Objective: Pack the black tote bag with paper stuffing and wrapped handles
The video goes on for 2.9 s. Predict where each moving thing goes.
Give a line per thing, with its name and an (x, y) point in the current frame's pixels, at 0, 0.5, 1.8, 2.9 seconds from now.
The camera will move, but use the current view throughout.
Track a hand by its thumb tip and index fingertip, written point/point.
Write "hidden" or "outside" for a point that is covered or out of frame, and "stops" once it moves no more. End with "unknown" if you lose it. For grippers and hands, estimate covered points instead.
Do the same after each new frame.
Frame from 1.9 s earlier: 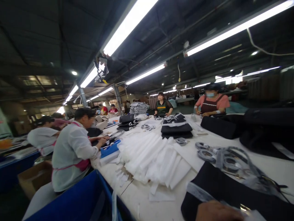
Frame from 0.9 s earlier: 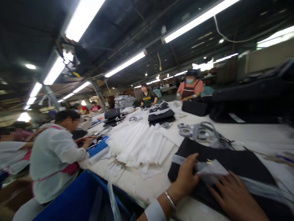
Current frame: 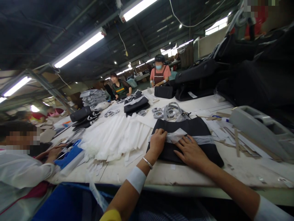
small white paper piece: (177, 136) (178, 138) (199, 132) (227, 135)
left hand: (165, 136)/(167, 134) (169, 139)/(177, 133) (187, 144)/(191, 138) (190, 148)/(196, 140)
right hand: (175, 150)/(173, 142) (175, 151)/(172, 143) (203, 131)/(204, 131) (221, 137)/(220, 133)

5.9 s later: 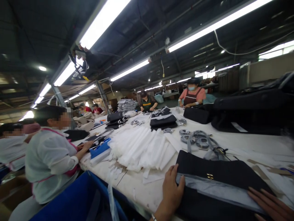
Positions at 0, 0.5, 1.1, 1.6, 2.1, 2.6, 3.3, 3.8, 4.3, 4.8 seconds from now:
black tote bag with gold clasp: (218, 189) (217, 189) (217, 194) (211, 192) (208, 192) (210, 191) (207, 189) (205, 191) (206, 190) (205, 189)
left hand: (182, 177)/(177, 165) (181, 177)/(177, 165) (187, 180)/(190, 166) (247, 219)/(250, 201) (248, 220)/(254, 206) (246, 220)/(255, 206) (244, 217)/(255, 206) (245, 219)/(255, 206) stops

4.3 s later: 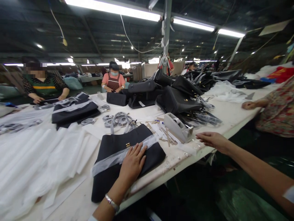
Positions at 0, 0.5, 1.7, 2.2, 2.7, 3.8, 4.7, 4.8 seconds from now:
piece of clear tape: (197, 141) (196, 144) hidden hidden hidden (148, 139) (157, 137) (156, 137)

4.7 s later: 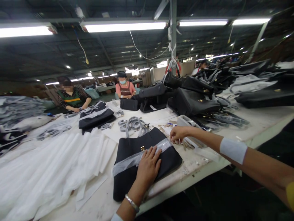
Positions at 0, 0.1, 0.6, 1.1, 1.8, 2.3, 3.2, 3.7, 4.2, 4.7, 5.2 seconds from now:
black tote bag with gold clasp: (143, 161) (144, 160) (144, 160) (144, 160) (143, 160) (144, 160) (146, 158) (149, 160) (148, 161) (146, 158) (150, 159)
right hand: (171, 142)/(172, 142) (172, 143)/(171, 143) (171, 143)/(169, 143) (171, 143)/(168, 143) (172, 144)/(170, 145) (168, 139)/(168, 144) (159, 148)/(155, 140) (159, 156)/(156, 147) (156, 160)/(151, 147) (162, 167)/(155, 157) (161, 169)/(154, 154)

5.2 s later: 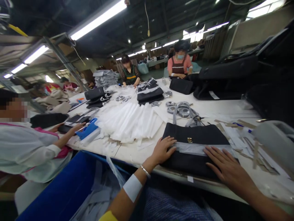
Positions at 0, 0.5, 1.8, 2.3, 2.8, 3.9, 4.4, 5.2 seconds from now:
black tote bag with gold clasp: (197, 150) (196, 150) (193, 151) (177, 140) (189, 154) (183, 148) (182, 145) (178, 139)
white foam sheet: hidden (157, 122) (182, 115) (187, 130) (191, 144) (154, 124) (161, 134) (163, 145)
left hand: (176, 148)/(177, 140) (157, 122)/(157, 119) (168, 129)/(168, 129) (171, 158)/(159, 142) (163, 163)/(156, 150) (160, 133)/(160, 133) (163, 141)/(165, 144) (161, 162)/(163, 158)
right hand: (208, 165)/(204, 149) (207, 164)/(204, 149) (180, 125)/(167, 123) unknown

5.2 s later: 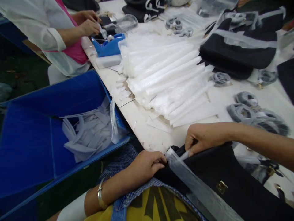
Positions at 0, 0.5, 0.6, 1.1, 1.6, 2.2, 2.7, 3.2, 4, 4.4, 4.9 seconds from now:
black tote bag with gold clasp: (221, 187) (220, 183) (221, 183) (224, 183) (222, 182) (222, 182) (221, 154) (219, 180) outside outside outside
white foam sheet: (184, 156) (172, 160) (175, 157) (177, 154) (177, 156) (185, 155) hidden hidden (176, 159) stops
white foam sheet: hidden hidden hidden hidden hidden hidden hidden hidden (196, 113) (191, 112) (278, 121)
left hand: (163, 166)/(168, 165) (163, 169)/(163, 167) (161, 169)/(160, 168) (154, 173)/(150, 172) (155, 170)/(158, 168) (164, 167)/(166, 164) unknown
right hand: (192, 157)/(191, 157) (183, 156)/(178, 158) (189, 145)/(183, 149) (202, 150)/(189, 131) (201, 150)/(190, 134) (202, 152)/(195, 137) (196, 143)/(194, 128) (212, 176)/(218, 164) (234, 200)/(227, 186) (242, 210)/(229, 196) (251, 212)/(241, 194)

